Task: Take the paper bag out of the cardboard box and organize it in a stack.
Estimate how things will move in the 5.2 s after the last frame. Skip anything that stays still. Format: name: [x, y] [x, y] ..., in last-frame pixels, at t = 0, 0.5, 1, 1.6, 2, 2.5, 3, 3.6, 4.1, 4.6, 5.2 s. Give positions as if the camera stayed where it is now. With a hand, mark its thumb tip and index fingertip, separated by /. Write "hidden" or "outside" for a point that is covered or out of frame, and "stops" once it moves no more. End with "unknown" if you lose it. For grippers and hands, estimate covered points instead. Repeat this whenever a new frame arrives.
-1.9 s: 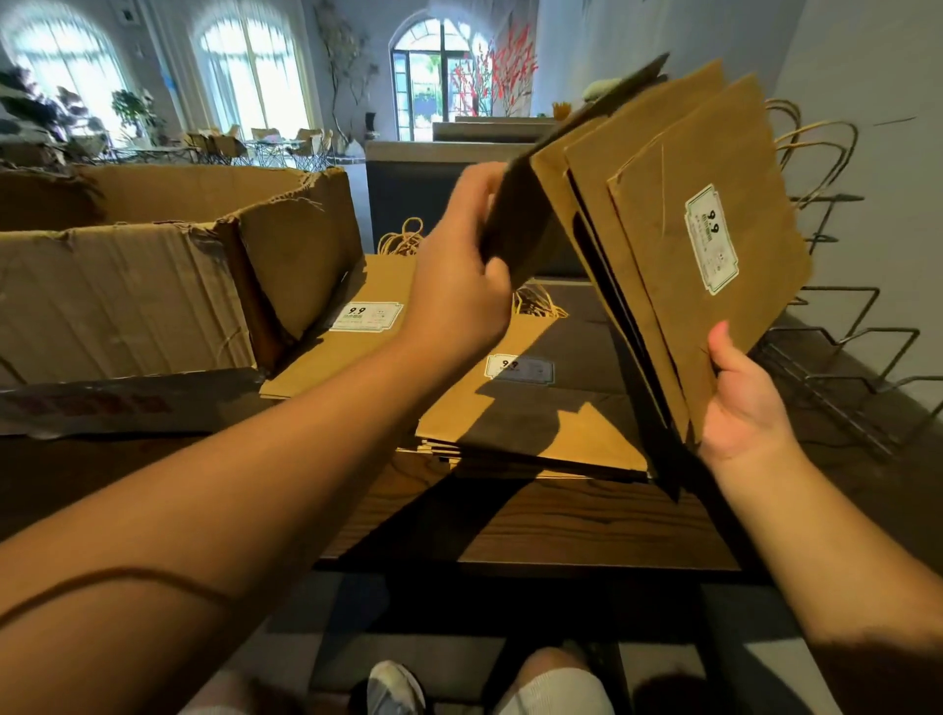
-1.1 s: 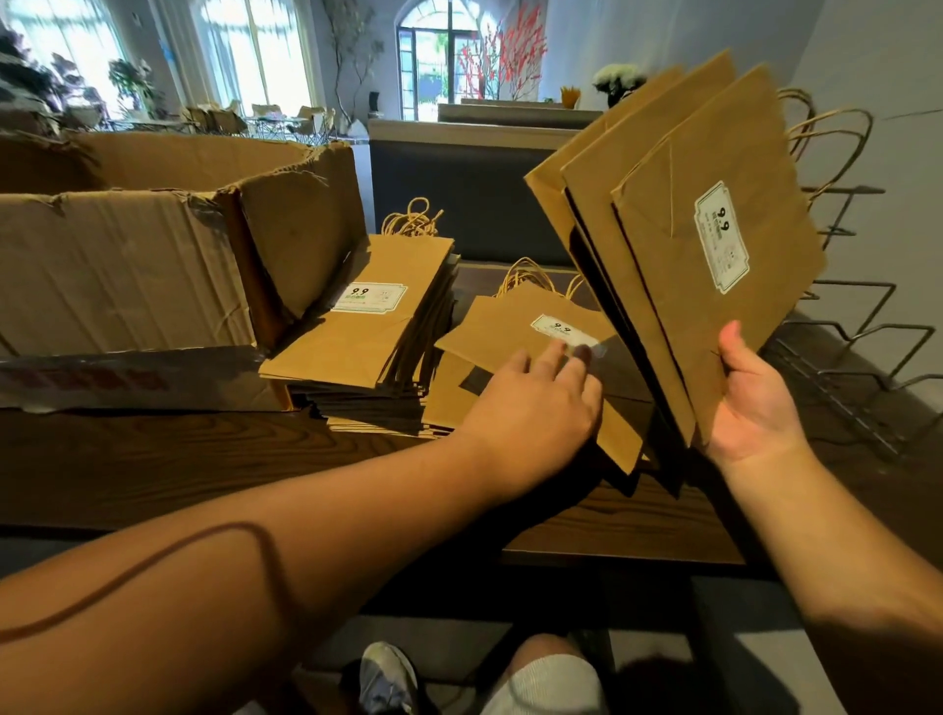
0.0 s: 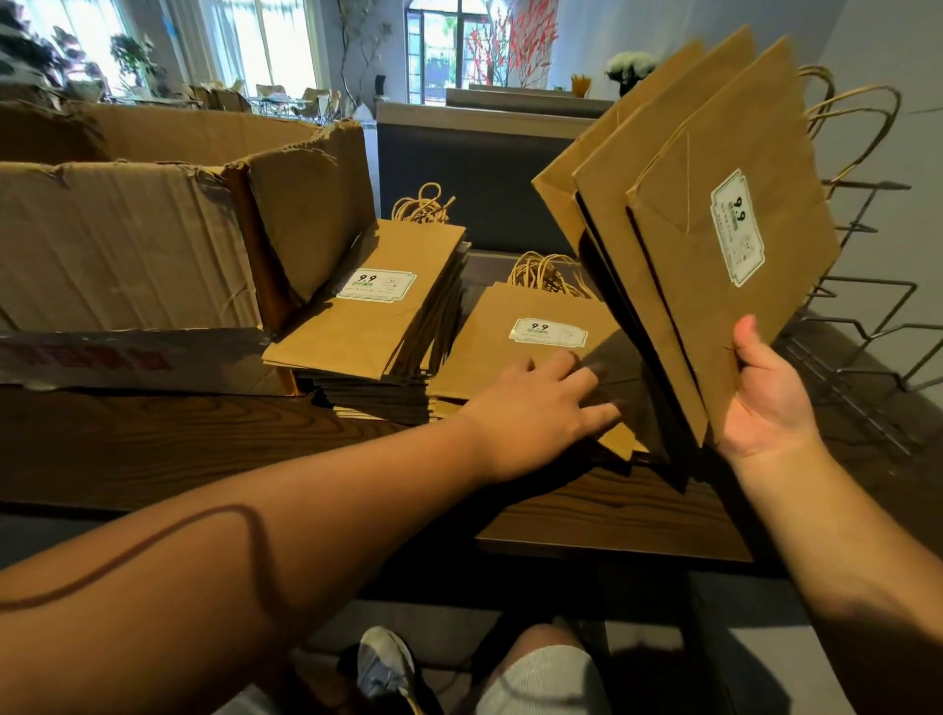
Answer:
brown paper bags with label: [719, 240] [710, 242] [700, 242] [707, 242] [694, 253] [678, 279] [708, 267] [715, 255] [682, 264] [665, 266] [724, 249]
brown paper bag: [538, 354] [520, 340] [526, 360] [523, 343] [524, 361] hidden hidden hidden hidden hidden hidden
brown paper bag: hidden hidden hidden hidden [559, 208] [515, 245] [532, 350] [525, 326] [499, 343] hidden hidden
brown paper bag: hidden hidden hidden hidden hidden hidden hidden hidden hidden [502, 278] [534, 359]
left hand: [578, 429]/[623, 393] [585, 415]/[606, 368] [575, 435]/[605, 392] [595, 419]/[616, 387] [603, 427]/[590, 423] [491, 296]/[486, 261] [499, 377]/[496, 375] [496, 381]/[490, 381] [515, 345]/[540, 379] [534, 342]/[522, 322] [509, 387]/[470, 320]
right hand: [742, 315]/[684, 304] [725, 312]/[666, 308] [718, 311]/[668, 307] [728, 312]/[675, 303] [717, 320]/[665, 315] [707, 343]/[655, 325] [726, 331]/[683, 318] [733, 322]/[684, 308] [702, 322]/[655, 310] [693, 322]/[666, 311] [728, 312]/[678, 305]

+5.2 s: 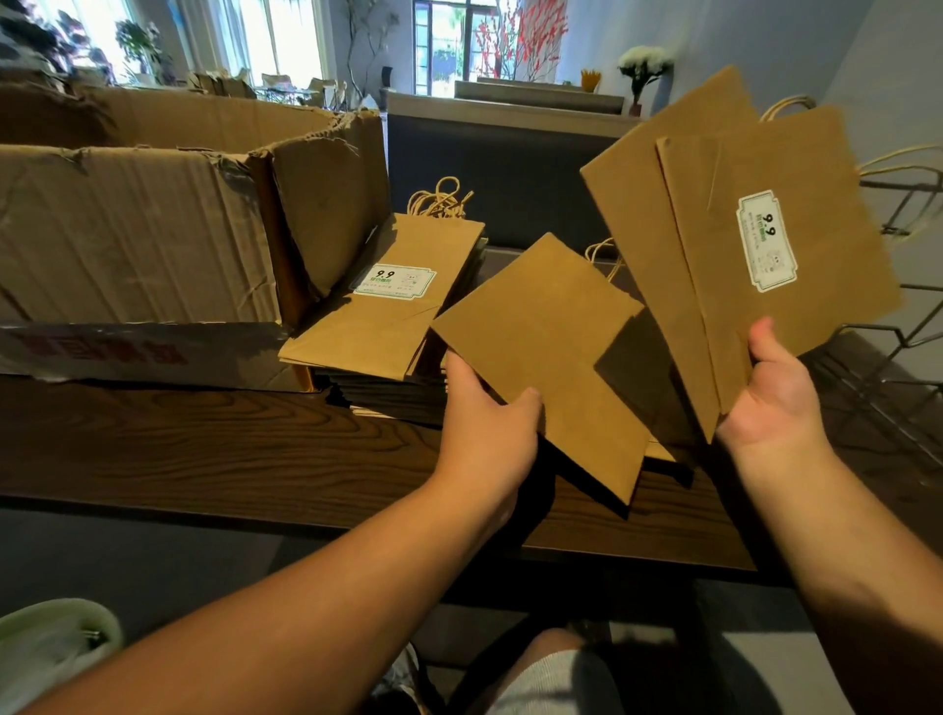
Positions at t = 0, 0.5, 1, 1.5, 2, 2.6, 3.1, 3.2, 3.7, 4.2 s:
brown paper bags with label: [759, 251] [782, 243] [798, 243] [796, 243] [796, 246] [794, 248] [817, 231] [832, 225] [819, 229] [818, 228]
brown paper bag: [563, 361] [568, 202] [584, 365] [590, 336] [594, 382] [598, 379] [616, 385] [618, 382] [609, 397] [603, 397]
brown paper bag: [648, 221] [680, 234] [703, 248] [692, 252] [680, 258] [675, 253] [705, 238] [729, 229] [698, 232] [701, 235]
left hand: [536, 389]/[498, 319] [519, 296]/[514, 182] [586, 427]/[629, 379] [605, 379]/[644, 353] [591, 438]/[592, 396] [581, 433]/[580, 406] [594, 439]/[620, 394] [589, 432]/[611, 386] [579, 451]/[578, 429] [576, 454]/[582, 409]
right hand: [761, 315]/[708, 307] [777, 322]/[725, 309] [793, 321]/[738, 299] [792, 320]/[720, 299] [788, 326]/[728, 307] [780, 318]/[725, 302] [811, 314]/[755, 293] stops

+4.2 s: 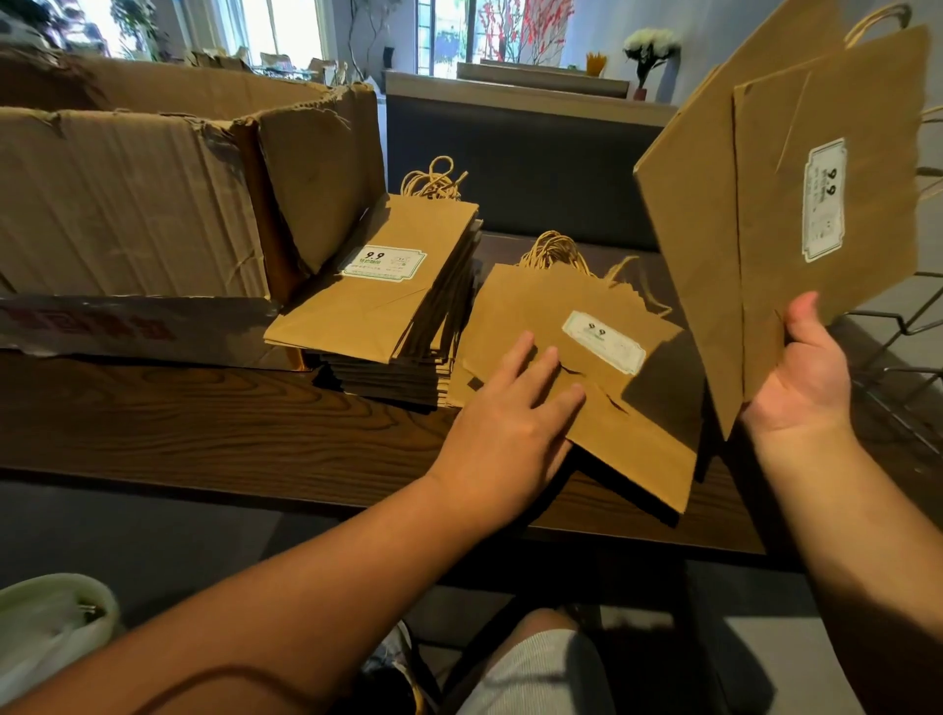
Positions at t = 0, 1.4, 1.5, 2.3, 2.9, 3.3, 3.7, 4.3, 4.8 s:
brown paper bags with label: [815, 206] [767, 219] [754, 227] [766, 230] [813, 217] [784, 228] [783, 224] [779, 230] [776, 228]
brown paper bag: [589, 372] [546, 350] [635, 391] [635, 391] [635, 391] hidden hidden hidden hidden
brown paper bag: [697, 214] [633, 233] [616, 254] [544, 301] [602, 285] [574, 339] [572, 324] [588, 345] [565, 351]
left hand: [566, 434]/[573, 389] [578, 415]/[567, 359] [602, 414]/[575, 344] [493, 327]/[481, 286] [578, 363]/[603, 299] [561, 390]/[572, 358] [563, 392]/[567, 372] [564, 402]/[574, 379] [564, 401]/[570, 376]
right hand: [807, 289]/[752, 269] [765, 297]/[706, 281] [756, 301]/[703, 285] [776, 305]/[729, 285] [801, 306]/[749, 279] [784, 310]/[737, 289] stops

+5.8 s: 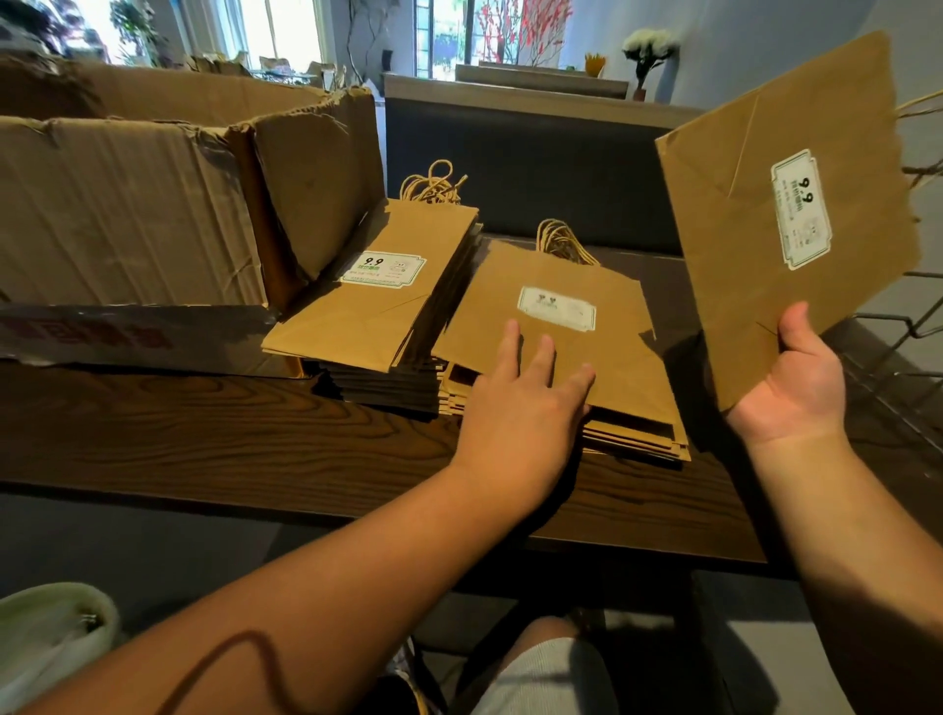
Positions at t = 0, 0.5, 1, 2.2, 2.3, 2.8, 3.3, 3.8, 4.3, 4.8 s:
brown paper bags with label: [791, 217] [712, 234] [601, 324] [565, 339] stops
brown paper bag: [553, 332] [552, 340] [566, 407] hidden hidden hidden hidden hidden hidden hidden
left hand: [581, 396]/[582, 356] [582, 430]/[552, 379] [535, 394]/[515, 401] [530, 418]/[552, 382] [526, 417]/[551, 382] [496, 406]/[513, 375] [385, 366]/[410, 308] [403, 329]/[411, 261] outside [127, 107]/[143, 111]
right hand: [794, 306]/[750, 283] [743, 299]/[703, 282] [672, 311]/[661, 303] [647, 346]/[640, 323] [643, 347]/[637, 323] [506, 330]/[504, 275] [447, 302]/[440, 250] [431, 252]/[433, 213] [238, 46]/outside [198, 151]/[186, 146]

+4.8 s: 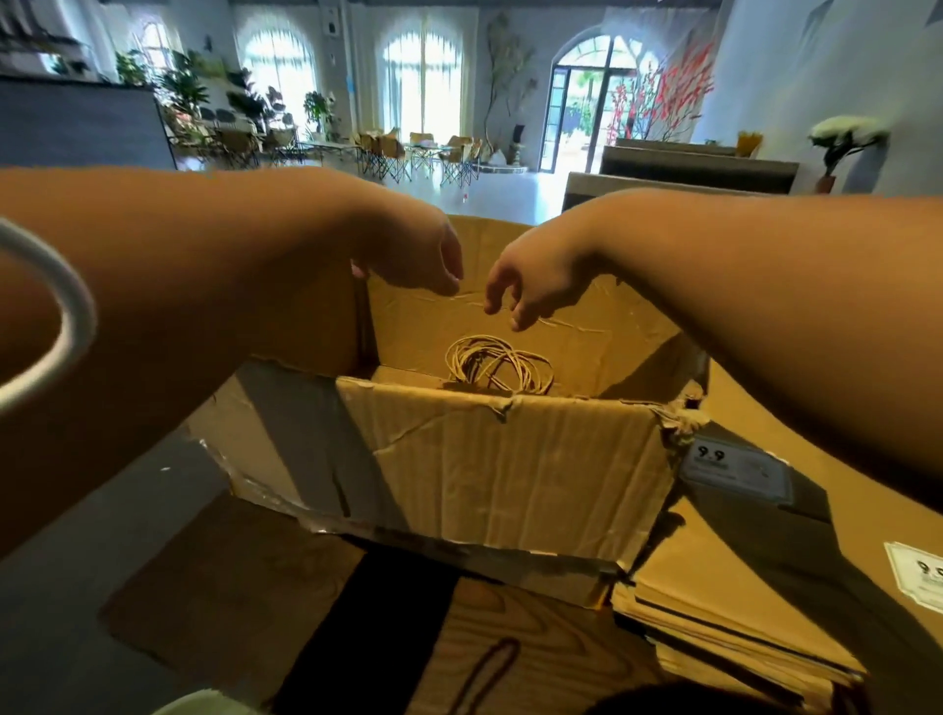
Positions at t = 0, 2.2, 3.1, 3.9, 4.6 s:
bunch of brown paper bags: [471, 383] [449, 404] [419, 314] [513, 195] [536, 267]
left hand: [459, 288]/[457, 281] [398, 418]/[361, 423] [381, 296]/[396, 280] [440, 159]/[468, 37] [486, 307]/[501, 277]
right hand: [508, 326]/[483, 310] [467, 404]/[470, 383] [488, 278]/[484, 243] [567, 289]/[585, 244] [571, 301]/[574, 241]

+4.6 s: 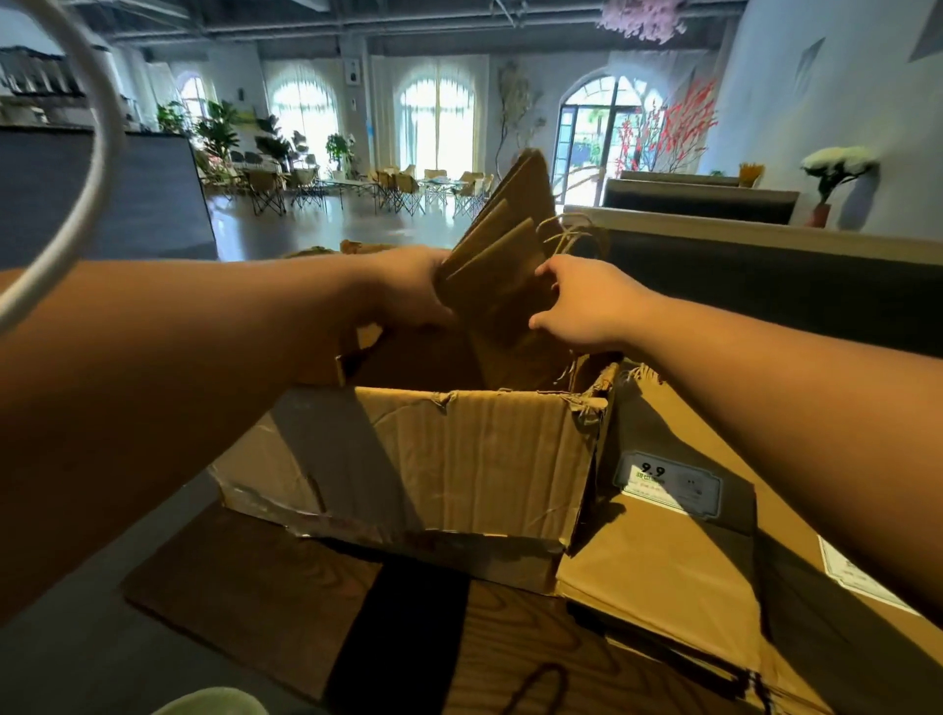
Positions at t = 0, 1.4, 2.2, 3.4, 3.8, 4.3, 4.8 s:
bunch of brown paper bags: [494, 288] [604, 47] hidden outside outside outside outside
left hand: [455, 322]/[470, 297] [495, 91]/outside outside outside outside outside outside/[925, 471]
right hand: [528, 316]/[534, 267] [672, 239]/[734, 173] unknown

